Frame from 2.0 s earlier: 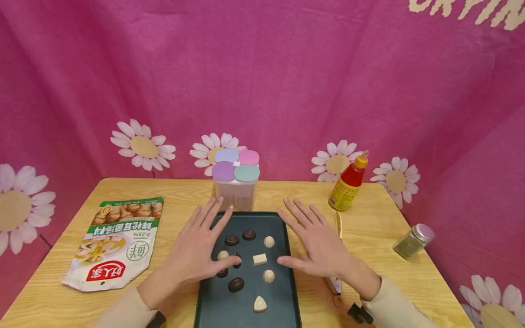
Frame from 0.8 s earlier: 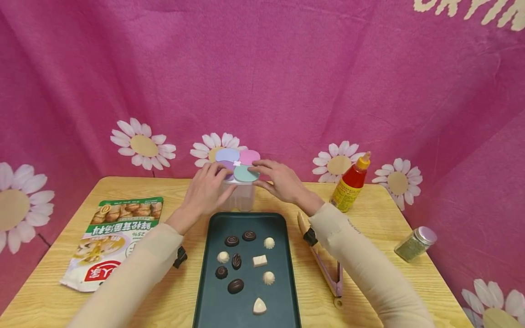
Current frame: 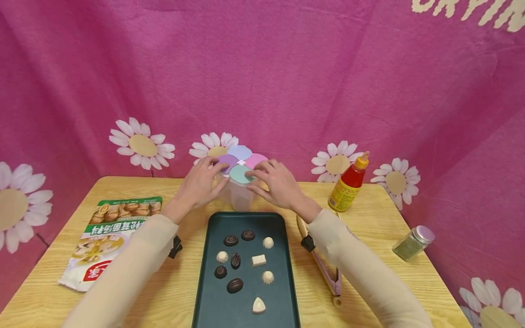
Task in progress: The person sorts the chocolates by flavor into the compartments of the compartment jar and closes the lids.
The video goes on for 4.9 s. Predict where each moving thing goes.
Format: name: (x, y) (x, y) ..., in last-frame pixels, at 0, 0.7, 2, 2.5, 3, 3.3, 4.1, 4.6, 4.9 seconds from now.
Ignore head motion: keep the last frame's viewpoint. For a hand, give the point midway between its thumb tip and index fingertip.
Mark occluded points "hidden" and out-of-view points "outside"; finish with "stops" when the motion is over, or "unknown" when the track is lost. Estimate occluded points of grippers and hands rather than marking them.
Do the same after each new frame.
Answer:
metal tongs with yellow tips: (326, 261) (326, 261) (326, 261) (326, 261) (326, 261) (326, 261) (328, 248) (333, 239) (332, 238)
left hand: (234, 172) (235, 173) (241, 162) stops
right hand: (251, 182) (247, 180) (257, 161) (289, 188) (332, 232) (334, 249) (332, 250) (341, 241) (339, 239)

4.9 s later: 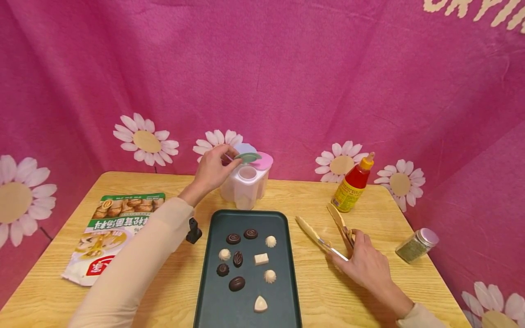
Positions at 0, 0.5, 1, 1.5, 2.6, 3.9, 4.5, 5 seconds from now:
metal tongs with yellow tips: (336, 240) (331, 231) (316, 226) (294, 227) (287, 228) (294, 171) (299, 173) (296, 203)
oval swirl dark chocolate: (250, 233) (250, 233) (250, 233) (250, 233) (248, 233) (249, 166) (244, 204) (244, 204)
right hand: (341, 240) (337, 234) (323, 226) (302, 227) (294, 227) (300, 175) (304, 177) (302, 204)

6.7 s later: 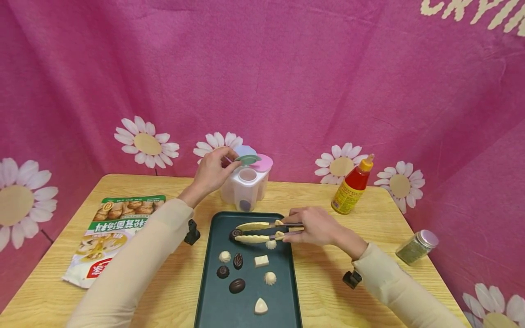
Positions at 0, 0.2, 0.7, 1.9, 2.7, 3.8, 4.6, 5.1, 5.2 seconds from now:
metal tongs with yellow tips: (279, 230) (285, 218) (297, 184) (301, 178) (283, 240) (282, 239) (297, 176) (293, 172) (293, 172)
oval swirl dark chocolate: (236, 234) (241, 218) (249, 179) hidden hidden hidden hidden hidden hidden
ridged almond-shaped dark chocolate: (238, 261) (238, 261) (238, 261) (238, 261) (238, 261) (239, 248) (251, 173) stops
right hand: (284, 229) (292, 218) (303, 188) (308, 183) (289, 238) (288, 237) (302, 181) (298, 177) (299, 177)

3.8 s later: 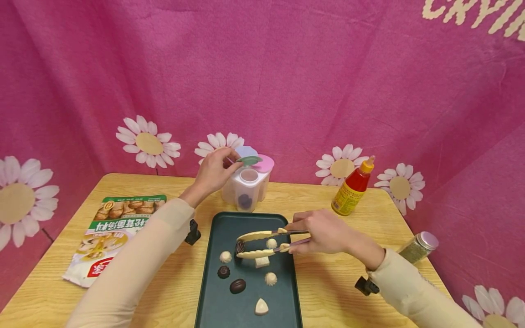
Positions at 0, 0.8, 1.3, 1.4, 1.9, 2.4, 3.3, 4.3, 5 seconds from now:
metal tongs with yellow tips: (283, 240) (298, 177) (294, 173) (294, 173) (303, 189) (296, 235) (282, 272) (299, 225) (299, 176)
ridged almond-shaped dark chocolate: (240, 248) (253, 173) (252, 170) (252, 171) hidden hidden hidden hidden hidden
coffee-bean-shaped dark chocolate: (238, 286) (238, 286) (238, 286) (238, 286) (238, 286) (238, 286) (238, 285) (248, 226) (253, 170)
right hand: (289, 237) (304, 182) (299, 178) (300, 178) (308, 193) (302, 235) (288, 270) (304, 227) (304, 180)

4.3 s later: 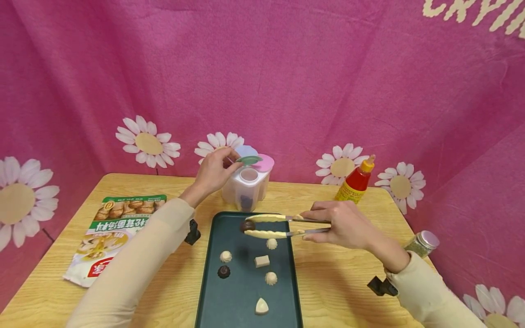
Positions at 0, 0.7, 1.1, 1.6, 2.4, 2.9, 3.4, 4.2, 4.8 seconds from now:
metal tongs with yellow tips: (299, 225) (299, 176) (295, 174) (302, 184) (282, 253) (271, 262) (270, 263) (298, 217) (300, 177)
coffee-bean-shaped dark chocolate: (248, 226) (253, 170) (252, 171) hidden hidden hidden hidden hidden hidden
round dark chocolate: (224, 272) (224, 272) (224, 272) (224, 272) (224, 272) (224, 272) (223, 273) (246, 214) (253, 170)
right hand: (304, 226) (304, 180) (300, 179) (309, 188) (287, 251) (277, 260) (275, 260) (303, 219) (305, 182)

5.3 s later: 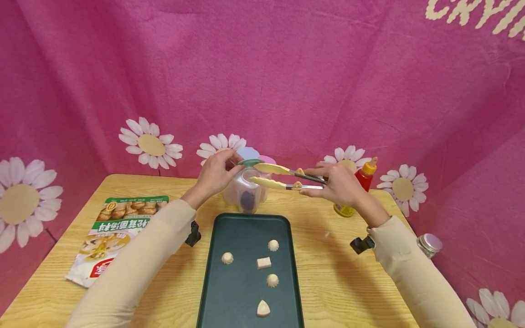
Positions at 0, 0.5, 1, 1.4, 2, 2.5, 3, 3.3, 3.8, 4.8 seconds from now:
metal tongs with yellow tips: (299, 179) (318, 195) (333, 218) (342, 230) (343, 239) (345, 242) (344, 244) (344, 244) (344, 244) hidden
left hand: (247, 166) (248, 166) (247, 166) (247, 166) (247, 166) (248, 166) (247, 167) (247, 167) (247, 167) (250, 180)
right hand: (304, 184) (321, 194) (337, 217) (344, 230) (345, 240) (345, 242) (331, 207) (301, 189) (269, 167) (260, 181)

